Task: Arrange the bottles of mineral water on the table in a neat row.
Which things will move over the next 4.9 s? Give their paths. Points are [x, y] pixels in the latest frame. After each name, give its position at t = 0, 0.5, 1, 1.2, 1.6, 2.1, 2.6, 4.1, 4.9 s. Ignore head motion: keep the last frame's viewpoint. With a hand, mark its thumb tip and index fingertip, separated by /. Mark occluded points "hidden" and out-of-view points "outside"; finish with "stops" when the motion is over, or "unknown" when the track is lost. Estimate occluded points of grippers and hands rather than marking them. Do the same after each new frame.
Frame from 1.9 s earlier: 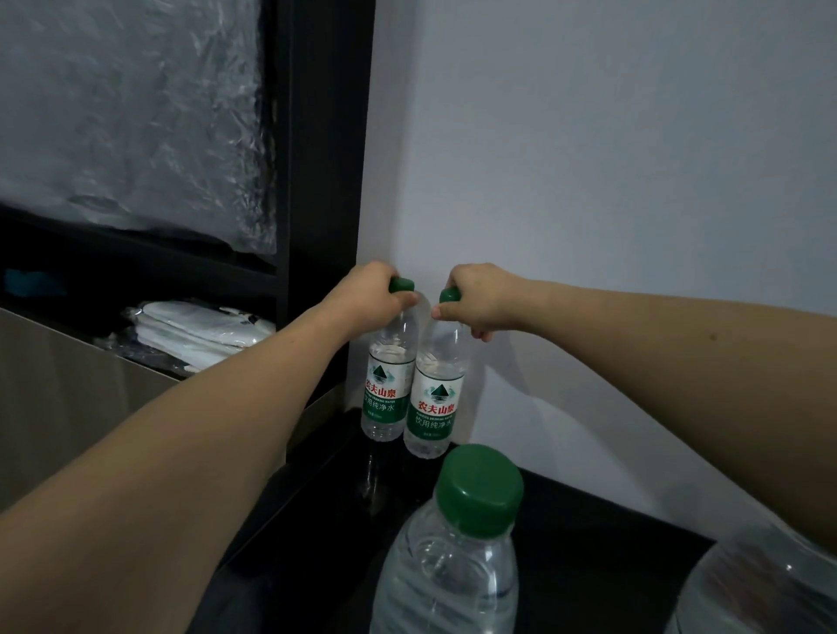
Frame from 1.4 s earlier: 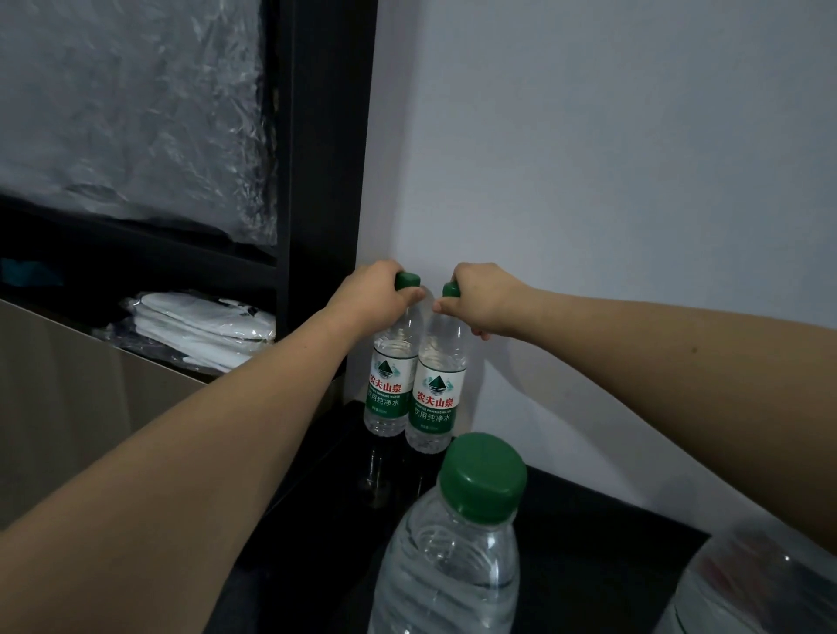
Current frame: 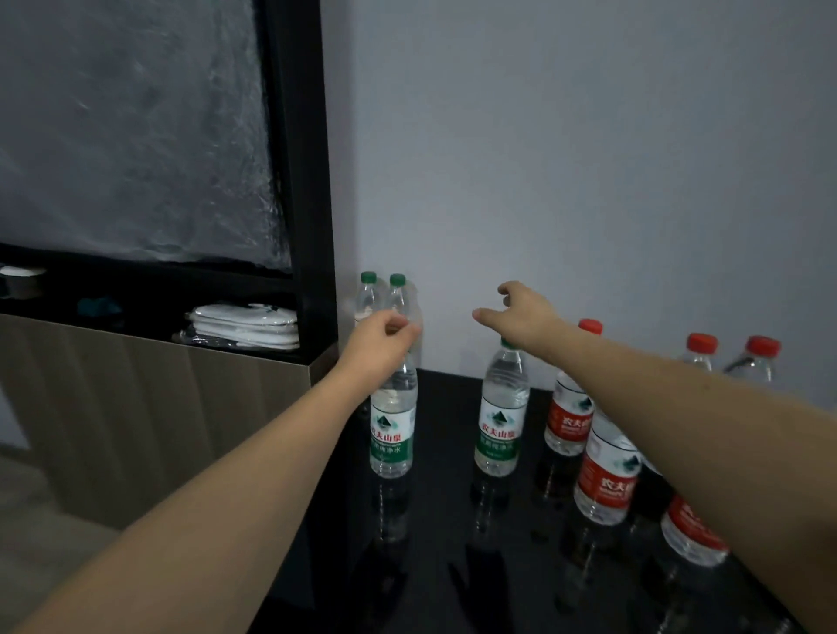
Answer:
green-capped water bottle: [392, 408] [392, 415] [393, 415] [393, 412] [397, 406] [427, 341] stops
green-capped water bottle: [502, 409] [495, 410] [496, 411] [497, 409] [499, 408] [469, 331] [458, 336] [464, 340] [464, 340]
red-capped water bottle: [609, 460] [609, 460] [609, 460] [609, 460] [609, 460] [609, 460] [609, 460] [609, 460] [627, 451]
red-capped water bottle: [706, 510] [706, 510] [706, 510] [706, 510] [706, 510] [706, 510] [706, 510] [706, 510] [741, 481]
left hand: [419, 322]/[413, 323] [414, 340]/[404, 335] [413, 338]/[406, 334] [415, 335]/[407, 332] [419, 335]/[397, 343] [443, 286]/[426, 287] [441, 285]/[425, 287] [597, 314]/[576, 312] [655, 384]/[632, 374]
right hand: [473, 309]/[500, 290] [485, 343]/[490, 341] [487, 336]/[491, 343] [481, 335]/[501, 346] [487, 340]/[512, 341] [462, 278]/[480, 278] [450, 292]/[467, 294] [720, 344]/[715, 328] [694, 397]/[738, 396]

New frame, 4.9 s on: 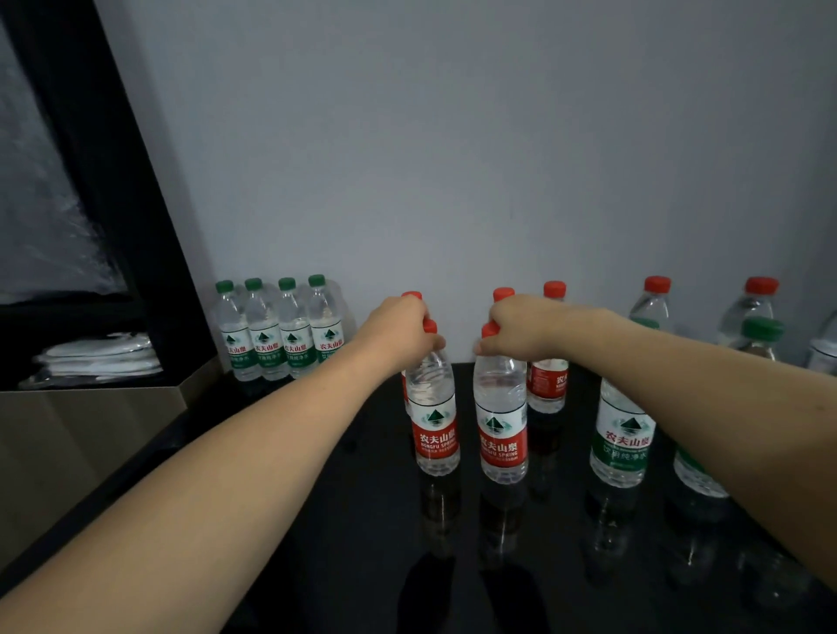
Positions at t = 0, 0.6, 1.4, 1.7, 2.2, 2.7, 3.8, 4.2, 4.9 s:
red-capped water bottle: [433, 405] [312, 269] [318, 221] [344, 277] [356, 322] [355, 324] [353, 306] stops
red-capped water bottle: [501, 410] [394, 250] [360, 208] [377, 273] [386, 318] [383, 322] [387, 331] stops
red-capped water bottle: [412, 298] [412, 298] [412, 298] [412, 298] [412, 298] [412, 298] [412, 298] [418, 352] [409, 321]
red-capped water bottle: [504, 297] [504, 297] [504, 297] [504, 297] [504, 297] [504, 297] [504, 297] [499, 348] [452, 314]
left hand: [443, 341]/[424, 335] [317, 173]/[309, 167] [320, 156]/[314, 155] [349, 229]/[346, 224] [362, 281]/[360, 277] [358, 282]/[353, 277] [424, 272]/[410, 270] [421, 306]/[412, 311] [413, 275]/[411, 276]
right hand: [469, 346]/[502, 338] [382, 170]/[421, 167] [350, 164]/[367, 151] [368, 240]/[380, 229] [377, 288]/[390, 281] [375, 287]/[386, 281] [483, 272]/[498, 265] [481, 308]/[507, 307] [444, 274]/[458, 267]

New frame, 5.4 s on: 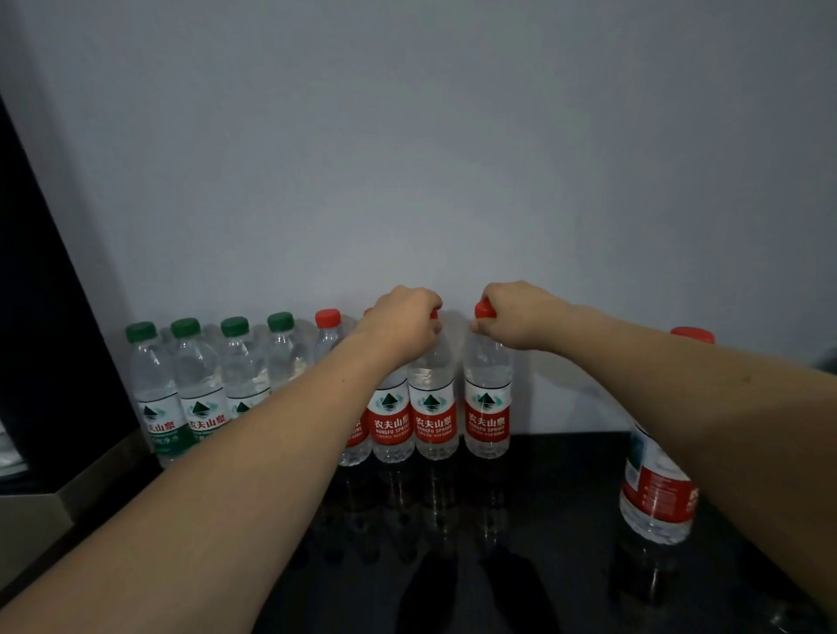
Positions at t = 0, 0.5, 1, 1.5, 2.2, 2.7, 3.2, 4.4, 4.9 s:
red-capped water bottle: [433, 390] [433, 391] [434, 391] [474, 416] stops
red-capped water bottle: [488, 387] [480, 388] [481, 384] [532, 399] stops
green-capped water bottle: outside outside outside outside outside outside outside [536, 343] [535, 385]
green-capped water bottle: outside outside outside outside outside outside hidden [594, 339] [581, 382]
left hand: [435, 318]/[433, 314] [434, 313]/[426, 303] [428, 317]/[429, 304] [534, 353]/[501, 305] outside/[828, 348] outside unknown
right hand: [469, 321]/[488, 310] [458, 321]/[473, 308] [460, 321]/[466, 293] outside/[774, 227] outside outside unknown

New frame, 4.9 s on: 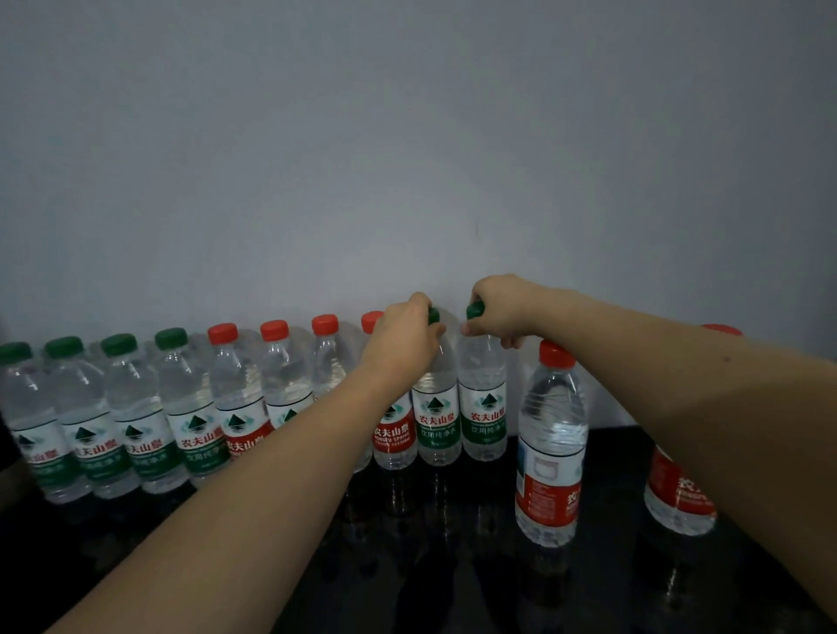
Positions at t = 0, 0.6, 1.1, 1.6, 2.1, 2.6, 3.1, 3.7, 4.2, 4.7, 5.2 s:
green-capped water bottle: [437, 395] [487, 407] stops
green-capped water bottle: [483, 390] [585, 407] stops
red-capped water bottle: [551, 454] [551, 454] [551, 454] [567, 468] [572, 420] [553, 395] [542, 394] [542, 390] [556, 387] [676, 405] [676, 405]
red-capped water bottle: [684, 477] [684, 477] [684, 477] [702, 448] [655, 410] [602, 394] [584, 388] [581, 384] [592, 381] [615, 406] [615, 406]
left hand: [440, 319]/[427, 312] [459, 247]/[443, 238] [615, 241]/[587, 233] [599, 358]/[549, 342] [597, 326]/[581, 317] [572, 323]/[549, 311] [554, 309]/[531, 310] [550, 307]/[543, 295] [561, 301]/[550, 264] outside outside
right hand: [464, 328]/[484, 320] [614, 246]/[620, 214] outside [686, 358]/[699, 331] [643, 311]/[673, 317] [591, 310]/[612, 315] [568, 305]/[583, 306] [565, 304]/[579, 303] [588, 295]/[615, 271] outside outside

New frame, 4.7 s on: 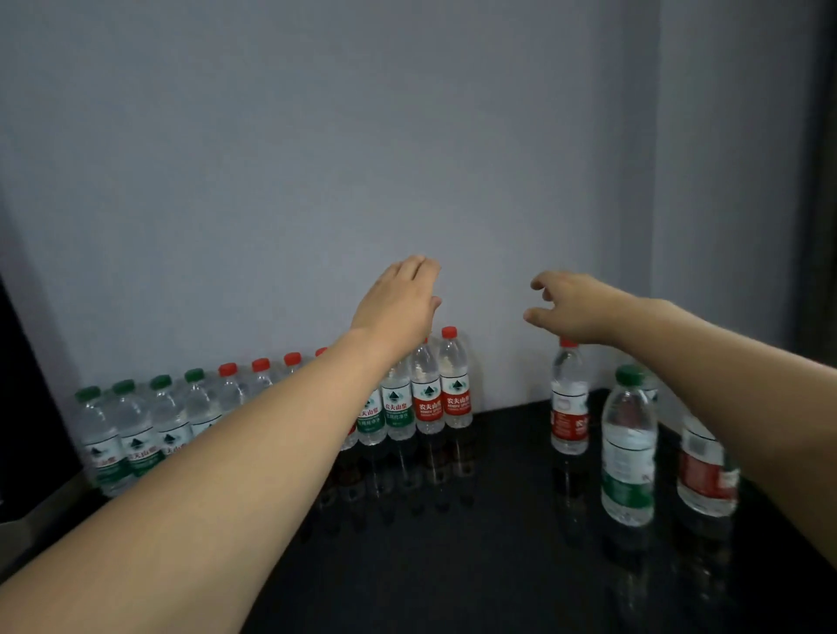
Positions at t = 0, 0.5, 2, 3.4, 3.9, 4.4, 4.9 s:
green-capped water bottle: [629, 450] [629, 450] [491, 458] [482, 360] [484, 361] [481, 376] [479, 376]
red-capped water bottle: [709, 464] [709, 464] [578, 458] [528, 347] [522, 345] [522, 368] [511, 371]
left hand: [435, 294]/[434, 259] [593, 335]/[578, 294] [495, 377]/[479, 385] [486, 297]/[477, 295] [491, 310]/[479, 306] [489, 325]/[474, 317] [476, 328]/[473, 325]
right hand: [523, 311]/[534, 282] [689, 350]/[690, 331] [577, 394]/[564, 381] [529, 297]/[517, 291] [524, 305]/[512, 301] [521, 329]/[511, 324] [511, 333]/[501, 328]

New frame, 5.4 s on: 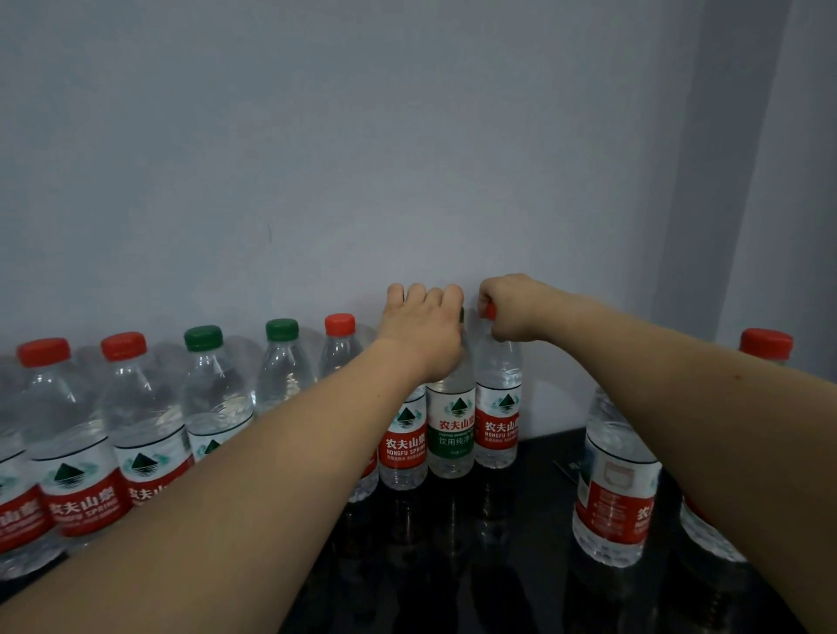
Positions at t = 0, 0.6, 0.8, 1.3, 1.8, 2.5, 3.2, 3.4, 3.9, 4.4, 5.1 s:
green-capped water bottle: [450, 405] [457, 407] [512, 424] stops
red-capped water bottle: [497, 393] [502, 391] [511, 409] stops
red-capped water bottle: [617, 477] [617, 477] [617, 477] [621, 467] [612, 469] [615, 472] [549, 366] [539, 390] [531, 394] [535, 395] [539, 392]
red-capped water bottle: [726, 503] [726, 503] [726, 503] [744, 465] [740, 464] [741, 460] [631, 397] [623, 396] [591, 380] [580, 385] [580, 382]
left hand: [452, 318]/[449, 310] [456, 312]/[452, 297] [490, 284]/[472, 264] [684, 335]/[619, 353] [664, 339]/[624, 352] [668, 348]/[632, 352] [583, 289]/[562, 288] [567, 309]/[547, 310] [551, 298]/[536, 298] [567, 298]/[542, 296] [565, 296]/[551, 304]
right hand: [496, 326]/[482, 312] [499, 313]/[485, 278] [559, 255]/[543, 240] [706, 353]/[738, 359] [721, 339]/[732, 334] [717, 343]/[744, 342] [630, 312]/[647, 318] [617, 307]/[631, 312] [579, 282]/[596, 311] [567, 289]/[592, 313] [573, 280]/[577, 311]

